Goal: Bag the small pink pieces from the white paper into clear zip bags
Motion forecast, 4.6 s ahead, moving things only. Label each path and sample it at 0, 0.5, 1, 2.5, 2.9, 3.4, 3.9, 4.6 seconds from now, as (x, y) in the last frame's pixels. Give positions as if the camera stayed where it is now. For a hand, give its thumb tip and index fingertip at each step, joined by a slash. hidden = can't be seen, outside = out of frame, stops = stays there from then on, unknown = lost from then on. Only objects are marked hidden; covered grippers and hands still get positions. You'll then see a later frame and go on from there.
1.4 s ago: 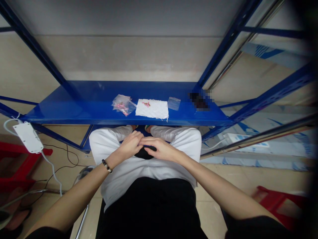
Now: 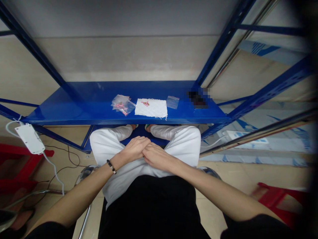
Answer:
small clear zip bag: hidden hidden hidden (133, 139) (135, 139) (136, 139) (134, 138) (142, 139)
small pink piece: hidden hidden hidden hidden hidden (148, 103) (150, 103) (145, 137)
left hand: (148, 149)/(148, 148) (147, 152)/(150, 148) (147, 149)/(147, 148) (139, 126)/(137, 128) (139, 126)/(142, 127) (139, 125)/(143, 126) (144, 131)/(144, 129) (147, 139)/(151, 138)
right hand: (145, 156)/(142, 155) (143, 156)/(142, 158) (142, 154)/(142, 155) (153, 99)/(148, 100) (149, 100)/(147, 102) (149, 101)/(149, 102) (150, 103)/(151, 105) (145, 137)/(146, 138)

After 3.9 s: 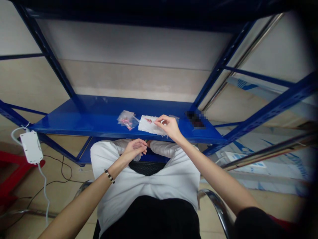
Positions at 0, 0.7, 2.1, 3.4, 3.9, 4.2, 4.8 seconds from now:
small clear zip bag: (138, 154) (144, 155) (141, 150) (145, 153) (143, 141) stops
small pink piece: (154, 121) (148, 153) hidden hidden hidden hidden hidden
small pink piece: hidden hidden (148, 120) (148, 151) hidden hidden hidden
left hand: (148, 147)/(147, 146) (149, 156)/(153, 155) (150, 151)/(150, 150) (152, 154)/(152, 154) (151, 142)/(150, 140) stops
right hand: (154, 122)/(155, 123) (148, 153)/(149, 154) (151, 122)/(151, 122) (150, 150)/(149, 151) (157, 121)/(154, 116) (153, 119)/(151, 119) (150, 120)/(150, 121)

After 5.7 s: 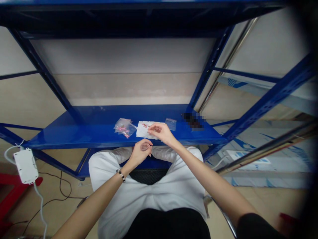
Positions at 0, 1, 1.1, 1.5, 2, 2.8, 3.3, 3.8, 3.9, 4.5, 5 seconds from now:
small clear zip bag: (145, 147) (142, 149) (142, 148) (140, 147) (141, 147) (141, 148) (143, 152) (143, 150) (143, 150) (142, 153) (142, 153)
small pink piece: hidden hidden hidden hidden (148, 123) (146, 146) (145, 149) hidden hidden hidden hidden
left hand: (153, 148)/(152, 145) (151, 150)/(149, 149) (151, 149)/(149, 148) (149, 146)/(147, 146) (150, 147)/(148, 146) (149, 150)/(148, 148) (151, 154)/(148, 153) (152, 153)/(148, 152) (152, 151)/(149, 150) stops
right hand: (149, 131)/(149, 131) (152, 144)/(147, 142) (154, 140)/(148, 138) (152, 123)/(149, 122) (149, 124)/(147, 124) (148, 148)/(146, 148) (147, 149)/(146, 149) (148, 148)/(145, 149) (150, 146)/(146, 146) (150, 124)/(148, 123) (147, 124)/(145, 125)

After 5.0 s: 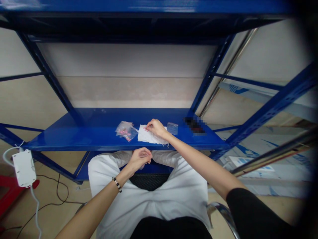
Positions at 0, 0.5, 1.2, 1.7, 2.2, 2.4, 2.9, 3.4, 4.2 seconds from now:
small pink piece: (146, 128) (150, 132) (148, 156) hidden hidden hidden hidden hidden hidden
small pink piece: hidden hidden hidden hidden hidden (146, 130) (148, 132) (156, 141) (154, 128)
left hand: (154, 155)/(151, 156) (153, 156)/(151, 156) (154, 161)/(152, 161) (155, 155)/(153, 156) (143, 144)/(146, 146) (142, 143)/(146, 145) (142, 144)/(147, 145) (142, 145)/(148, 146) (144, 145)/(149, 147)
right hand: (148, 128)/(147, 129) (152, 132)/(151, 132) (151, 156)/(149, 157) (158, 138)/(155, 142) (147, 130)/(147, 130) (147, 130)/(146, 131) (149, 133)/(149, 133) (157, 140)/(156, 140) (156, 130)/(153, 130)

